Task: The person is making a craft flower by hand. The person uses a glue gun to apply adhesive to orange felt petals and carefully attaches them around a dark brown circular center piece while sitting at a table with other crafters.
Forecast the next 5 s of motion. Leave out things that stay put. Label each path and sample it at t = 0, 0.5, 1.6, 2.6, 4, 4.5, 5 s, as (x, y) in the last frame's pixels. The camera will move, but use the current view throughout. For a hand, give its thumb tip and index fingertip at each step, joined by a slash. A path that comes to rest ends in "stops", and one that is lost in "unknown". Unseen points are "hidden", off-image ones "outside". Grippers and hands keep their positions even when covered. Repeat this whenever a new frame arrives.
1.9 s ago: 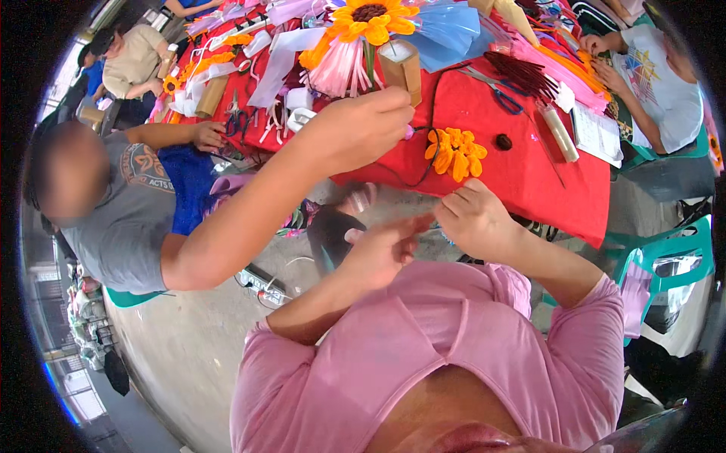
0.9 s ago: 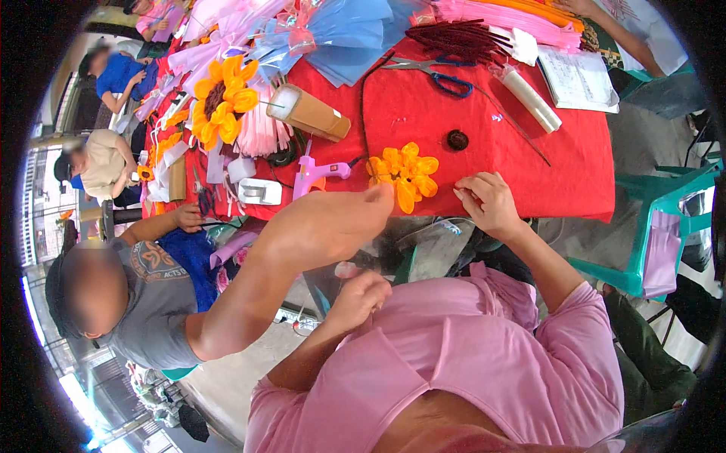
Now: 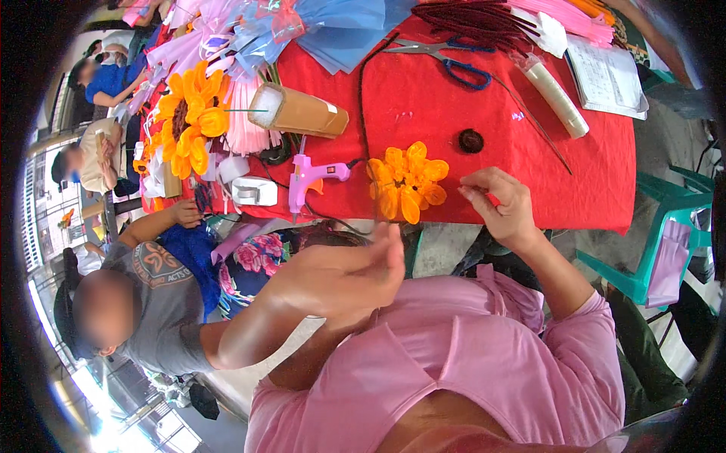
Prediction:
thin green wire stem: (375, 204) (375, 204) hidden hidden (364, 132) (372, 132) (368, 143)
left hand: (363, 242)/(371, 241) (420, 256)/(434, 258) (413, 288)/(427, 273) (395, 277)/(393, 272) (393, 157)/(386, 152) (398, 164)/(388, 152) (395, 168)/(387, 165)
right hand: (467, 194)/(466, 183) (445, 278)/(438, 263) (441, 290)/(443, 282) (467, 190)/(465, 173) (450, 179)/(452, 160) (451, 180)/(453, 160) (455, 179)/(459, 161)

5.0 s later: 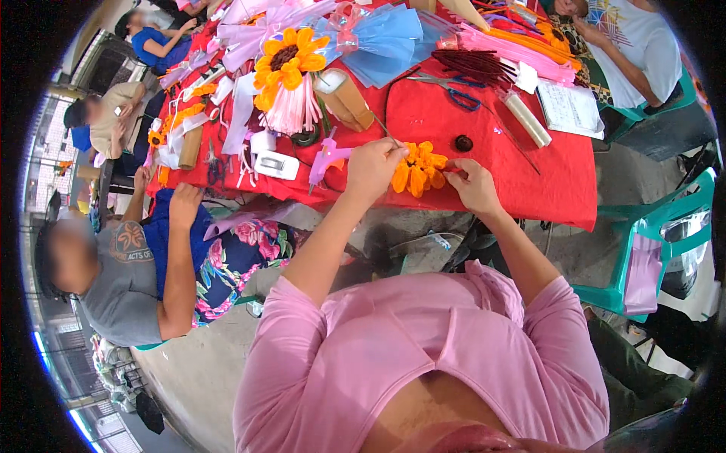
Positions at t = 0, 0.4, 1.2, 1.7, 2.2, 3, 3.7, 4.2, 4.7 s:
pink hot glue gun: (327, 157) (327, 157) (327, 157) (327, 157) (343, 176) (377, 212) (471, 190) (468, 192) (453, 193)
thin green wire stem: (388, 135) (389, 134) (399, 128) (403, 124) (406, 112) (401, 119) (389, 132) (391, 127) (399, 133)
left hand: (406, 153)/(400, 153) (405, 154)/(400, 153) (408, 147)/(405, 141) (411, 142)/(409, 136) (410, 131)/(408, 125) (406, 135)/(405, 131) (399, 145)/(398, 143) (401, 141)/(398, 140) (405, 145)/(403, 143)
right hand: (448, 177)/(451, 166) (450, 177)/(452, 167) (464, 169)/(466, 162) (405, 234)/(401, 224) (355, 159)/(348, 143) (399, 222)/(398, 210) (454, 218)/(454, 204) (447, 220)/(450, 206) (434, 213)/(441, 210)

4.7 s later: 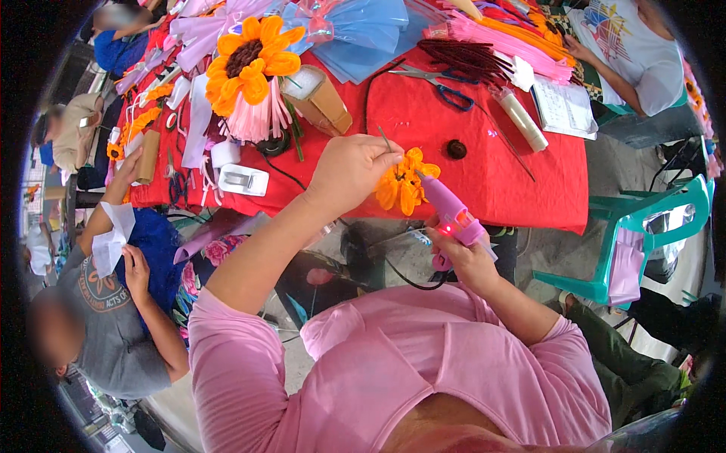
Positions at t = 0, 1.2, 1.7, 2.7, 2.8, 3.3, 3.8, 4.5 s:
pink hot glue gun: (451, 213) (445, 202) (439, 197) (439, 190) (437, 190) (435, 188) (436, 186) (436, 180)
thin green wire stem: (388, 144) (394, 145) (403, 143) (404, 146) (404, 145) (409, 142) stops
right hand: (430, 234)/(435, 228) (428, 210)/(429, 210) (425, 209)/(432, 212) (428, 207)/(437, 205) (428, 206)/(437, 205) (436, 214)/(425, 198) (441, 217)/(423, 200) (438, 210)/(426, 198)

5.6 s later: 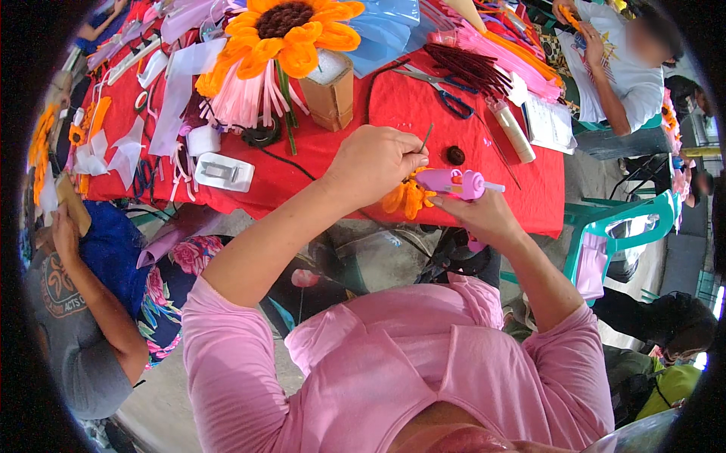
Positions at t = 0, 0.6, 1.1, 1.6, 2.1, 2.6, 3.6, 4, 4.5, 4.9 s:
pink hot glue gun: (455, 183) (456, 173) (455, 162) (452, 155) (451, 152) (460, 157) (442, 194) (442, 196) (439, 195) (445, 194)
right hand: (434, 204)/(444, 193) (437, 190)/(439, 184) (432, 180)/(438, 186) (428, 178)/(442, 184) (424, 179)/(447, 188) (437, 178)/(452, 190) (432, 215)/(445, 211) stops

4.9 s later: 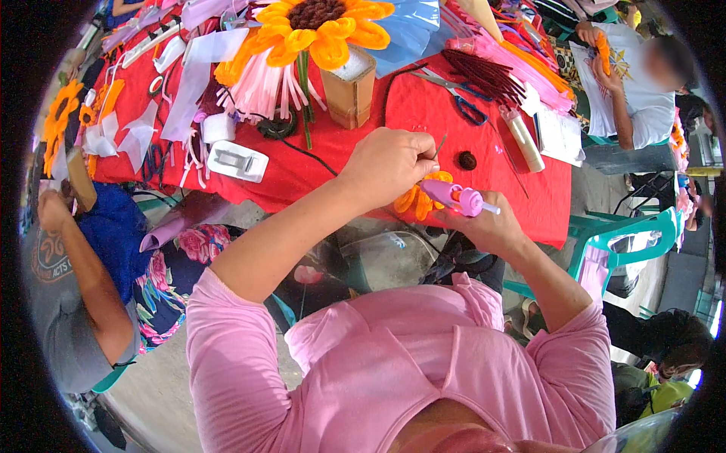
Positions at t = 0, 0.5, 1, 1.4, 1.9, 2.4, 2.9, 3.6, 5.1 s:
pink hot glue gun: (456, 197) (464, 196) (453, 198) (453, 201) (458, 198) (459, 194) (459, 189) (468, 184) (464, 185)
right hand: (439, 221)/(457, 217) (448, 213)/(461, 215) (437, 221)/(453, 219) (438, 221)/(455, 214) (438, 220)/(458, 219) (441, 211)/(457, 215) (443, 206)/(452, 202) (449, 201)/(451, 191) (443, 201)/(449, 194)

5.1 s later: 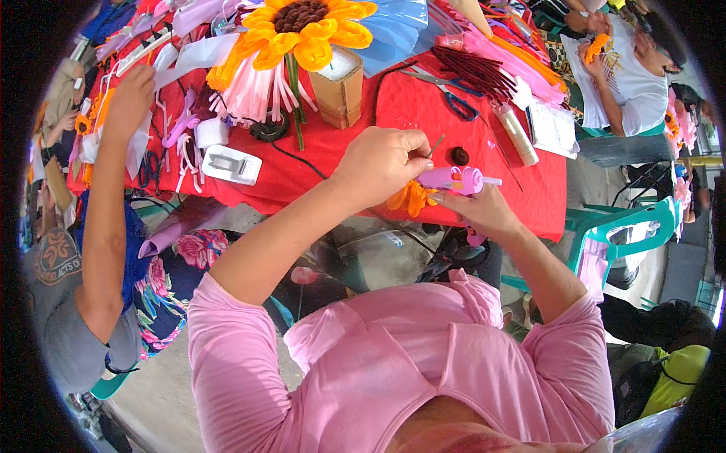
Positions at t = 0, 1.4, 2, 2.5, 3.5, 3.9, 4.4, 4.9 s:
pink hot glue gun: (456, 180) (466, 195) (458, 198) (448, 198) (457, 201) stops
right hand: (435, 197)/(442, 190) (446, 212)/(447, 205) (436, 217)/(444, 212) (427, 218)/(445, 219) (437, 217)/(448, 218) (436, 216)/(446, 217) stops

